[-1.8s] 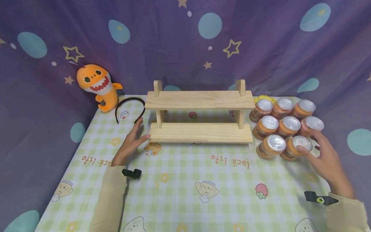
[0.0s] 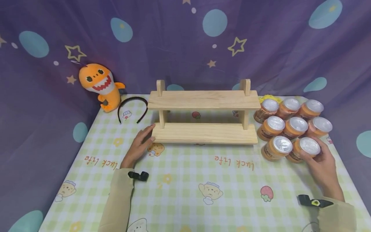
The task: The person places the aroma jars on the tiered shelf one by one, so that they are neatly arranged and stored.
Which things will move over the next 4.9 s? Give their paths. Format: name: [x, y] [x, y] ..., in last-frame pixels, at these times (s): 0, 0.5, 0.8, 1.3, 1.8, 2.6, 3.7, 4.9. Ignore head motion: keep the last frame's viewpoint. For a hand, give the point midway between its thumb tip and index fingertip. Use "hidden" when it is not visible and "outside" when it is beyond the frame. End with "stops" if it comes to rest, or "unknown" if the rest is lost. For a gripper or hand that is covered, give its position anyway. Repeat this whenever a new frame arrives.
orange aroma jar with silver lid: [304, 150] [305, 151] [310, 151] [321, 144] [320, 128] [279, 100] [221, 85] [180, 85]
right hand: [301, 145] [302, 146] [309, 146] [322, 137] [321, 121] [277, 92] [214, 76] [171, 77]

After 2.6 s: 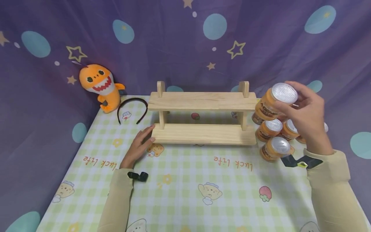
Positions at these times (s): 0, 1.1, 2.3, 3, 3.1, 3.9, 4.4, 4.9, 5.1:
orange aroma jar with silver lid: [277, 101] [221, 86] [181, 86] [170, 89] stops
right hand: [274, 94] [214, 77] [172, 78] [161, 81] [160, 81] [159, 83] [161, 82] [173, 83] [179, 86]

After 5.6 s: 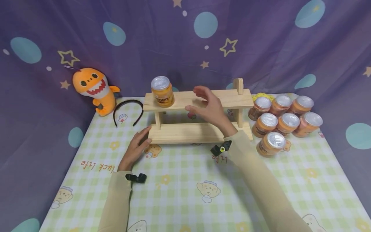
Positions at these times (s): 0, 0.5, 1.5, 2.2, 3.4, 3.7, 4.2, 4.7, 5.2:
orange aroma jar with silver lid: [271, 144] [271, 144] [271, 144] [271, 144] [270, 144] [270, 144] [273, 142] [271, 131] [260, 119]
right hand: [186, 97] [206, 105] [255, 119] [274, 133] [269, 140] [269, 140] [271, 139] [270, 126] [260, 112]

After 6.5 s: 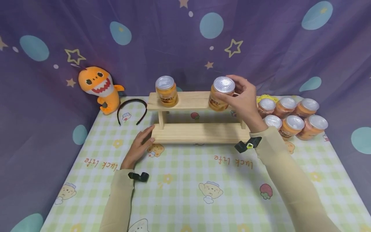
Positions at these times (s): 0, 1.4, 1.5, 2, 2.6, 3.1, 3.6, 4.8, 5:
orange aroma jar with silver lid: [221, 93] [194, 87] [193, 87] [190, 89] stops
right hand: [216, 85] [187, 80] [186, 80] [182, 81] [181, 83] [185, 81] [197, 78] [253, 93] [266, 96]

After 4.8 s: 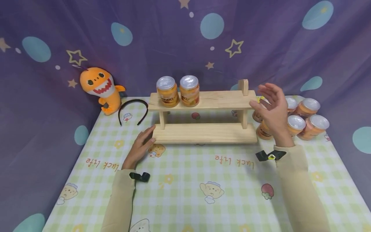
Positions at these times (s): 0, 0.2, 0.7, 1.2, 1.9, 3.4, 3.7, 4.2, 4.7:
right hand: [254, 93] [267, 96] [285, 102] [312, 105] [333, 111] [312, 123] [312, 122] [310, 122] [317, 121]

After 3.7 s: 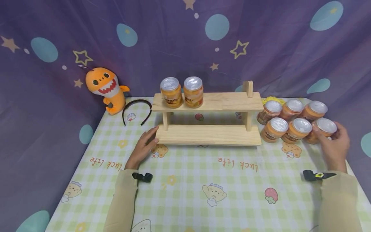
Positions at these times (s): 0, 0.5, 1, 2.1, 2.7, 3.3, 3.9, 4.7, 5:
orange aroma jar with silver lid: [320, 130] [321, 131] [327, 131] [337, 115] [325, 105] [296, 95] [265, 92] [242, 89] [234, 90]
right hand: [319, 125] [317, 125] [324, 125] [337, 107] [325, 95] [295, 86] [263, 83] [238, 80] [230, 81]

